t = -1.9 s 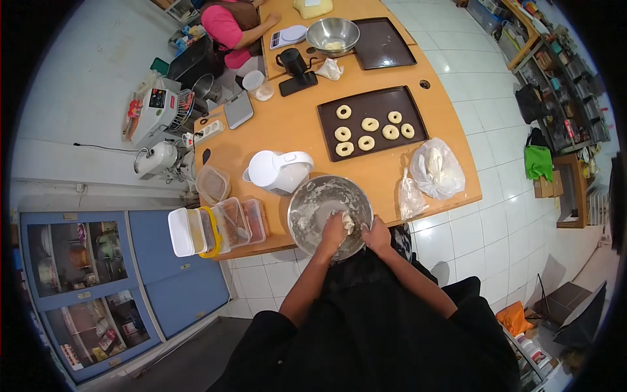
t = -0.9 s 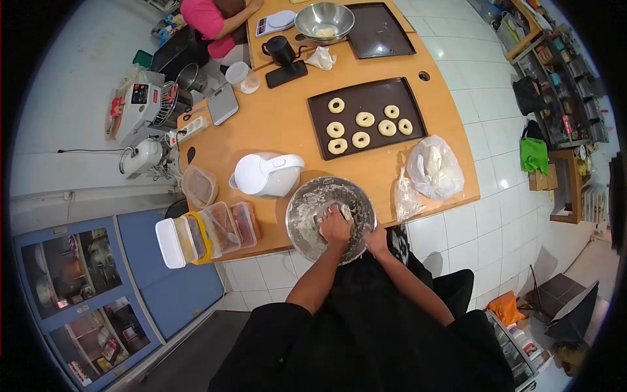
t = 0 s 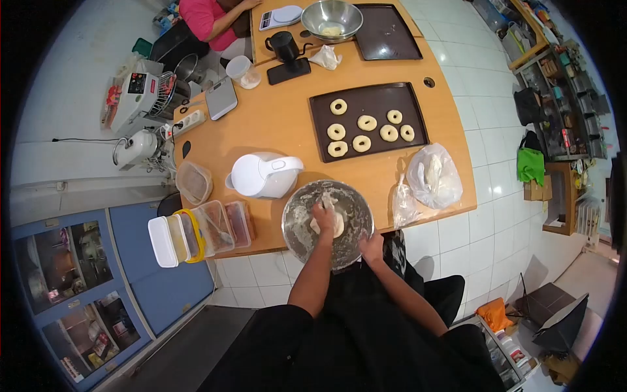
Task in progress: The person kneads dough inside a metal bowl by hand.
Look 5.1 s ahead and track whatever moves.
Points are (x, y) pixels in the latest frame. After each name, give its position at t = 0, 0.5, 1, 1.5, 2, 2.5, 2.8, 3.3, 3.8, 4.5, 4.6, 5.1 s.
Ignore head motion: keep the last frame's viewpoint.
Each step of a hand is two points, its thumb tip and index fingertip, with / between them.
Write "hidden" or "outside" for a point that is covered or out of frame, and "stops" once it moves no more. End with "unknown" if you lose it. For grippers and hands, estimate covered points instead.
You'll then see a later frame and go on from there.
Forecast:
lump of pale dough: (330, 223) (322, 230) (326, 229) (331, 241) (328, 241) (327, 234) (326, 230) (329, 234) (331, 229) (331, 218) stops
left hand: (325, 198)/(324, 201) (332, 225)/(327, 216) (336, 223)/(331, 215) (315, 211)/(324, 215) (321, 225)/(315, 217) (315, 231)/(313, 219) (322, 229)/(320, 213) (331, 225)/(325, 219) (337, 229)/(327, 223) (337, 219)/(324, 208) (336, 216)/(324, 205) (326, 205)/(316, 197)

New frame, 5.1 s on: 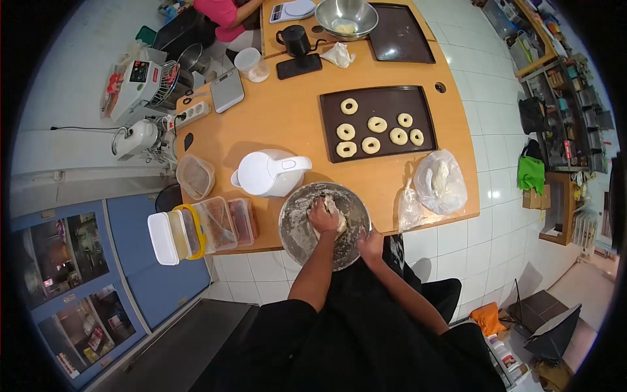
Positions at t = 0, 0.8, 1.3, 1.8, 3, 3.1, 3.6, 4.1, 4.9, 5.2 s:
lump of pale dough: (335, 218) (336, 228) (330, 229) (326, 239) (331, 221) (331, 219) (335, 227) stops
left hand: (332, 206)/(321, 197) (338, 235)/(336, 217) (332, 237)/(325, 215) (330, 239)/(321, 228) (348, 219)/(336, 200) (347, 214)/(335, 199) (329, 204)/(326, 198) (322, 234)/(313, 222) (315, 227)/(317, 220) (316, 232)/(321, 223)

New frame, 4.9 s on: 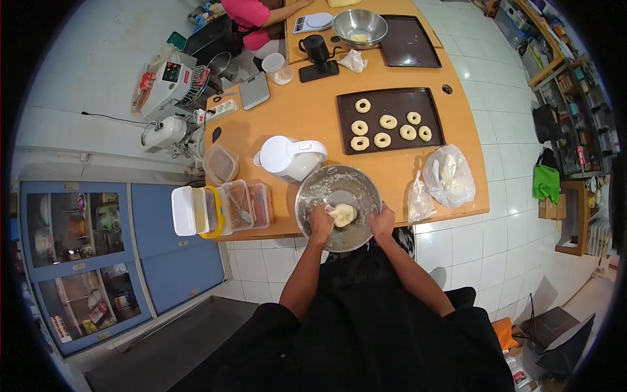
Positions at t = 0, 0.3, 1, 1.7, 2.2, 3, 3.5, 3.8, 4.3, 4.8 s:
lump of pale dough: (343, 215) (343, 216) (345, 218) (353, 213) (358, 213) (352, 205) (348, 212) stops
left hand: (329, 215)/(330, 208) (329, 219)/(334, 211) (339, 221)/(337, 211) (357, 212)/(351, 205) (370, 211)/(357, 199) (365, 193)/(360, 184) (346, 190)/(348, 188) (343, 184)/(345, 180) (338, 210)/(340, 203) (337, 216)/(339, 205)
right hand: (374, 208)/(377, 205) (375, 208)/(378, 204) (374, 210)/(377, 206) (372, 227)/(380, 222) (382, 201)/(381, 194) stops

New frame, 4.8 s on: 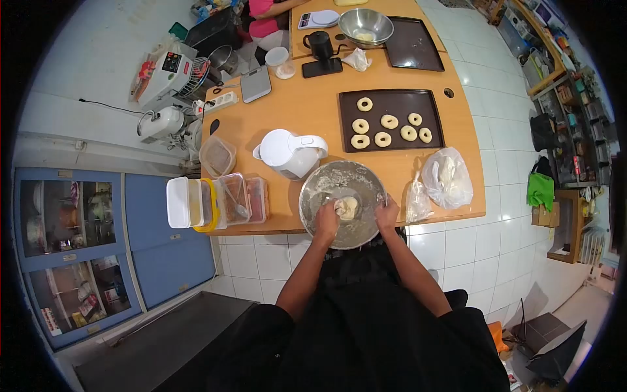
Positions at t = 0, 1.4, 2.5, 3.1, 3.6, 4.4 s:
left hand: (335, 214)/(337, 202) (335, 212)/(330, 204) (356, 202)/(350, 187) (362, 203)/(351, 189) (367, 205)/(357, 188) (348, 220)/(339, 209)
right hand: (380, 199)/(381, 193) (374, 206)/(376, 200) (375, 223)/(381, 218) (385, 200)/(385, 195) stops

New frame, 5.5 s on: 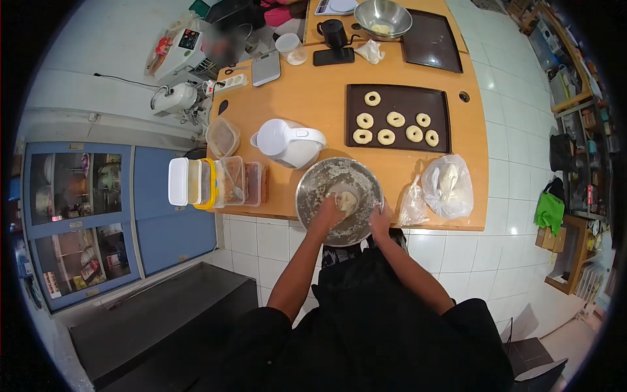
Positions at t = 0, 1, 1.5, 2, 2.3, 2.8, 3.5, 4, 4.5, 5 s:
lump of pale dough: (346, 203) (348, 190) (345, 191) (343, 193) (339, 192) (339, 214) (346, 211) (347, 217) stops
left hand: (341, 211)/(338, 195) (353, 191)/(345, 190) (354, 196)/(336, 183) (342, 184)/(330, 180) (319, 176)/(324, 176) (335, 197)/(332, 196) (317, 184)/(326, 187) (353, 214)/(360, 204) (358, 203)/(358, 192) (348, 209)/(346, 203)
right hand: (375, 202)/(378, 194) (372, 194)/(373, 190) (374, 195)/(375, 192) (374, 197)/(376, 193) (374, 192)/(376, 186) (377, 198)/(378, 191) (364, 204)/(362, 190) (381, 196)/(382, 177) stops

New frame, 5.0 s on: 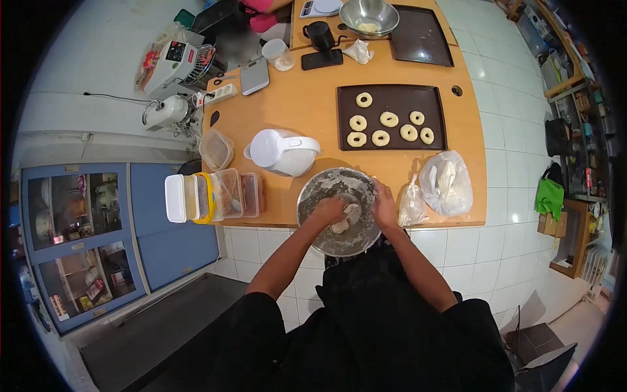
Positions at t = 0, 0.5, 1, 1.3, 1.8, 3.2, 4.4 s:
lump of pale dough: (342, 221) (341, 222) (345, 215) (347, 208) (345, 206) (342, 214) (341, 208)
left hand: (347, 214)/(344, 208) (344, 214)/(341, 205) (347, 214)/(340, 200) (352, 202)/(342, 188) (346, 192)/(340, 184) (347, 212)/(340, 212) (328, 186)/(332, 185)
right hand: (378, 198)/(375, 179) (377, 199)/(374, 179) (375, 194)/(372, 184) (375, 195)/(373, 186) stops

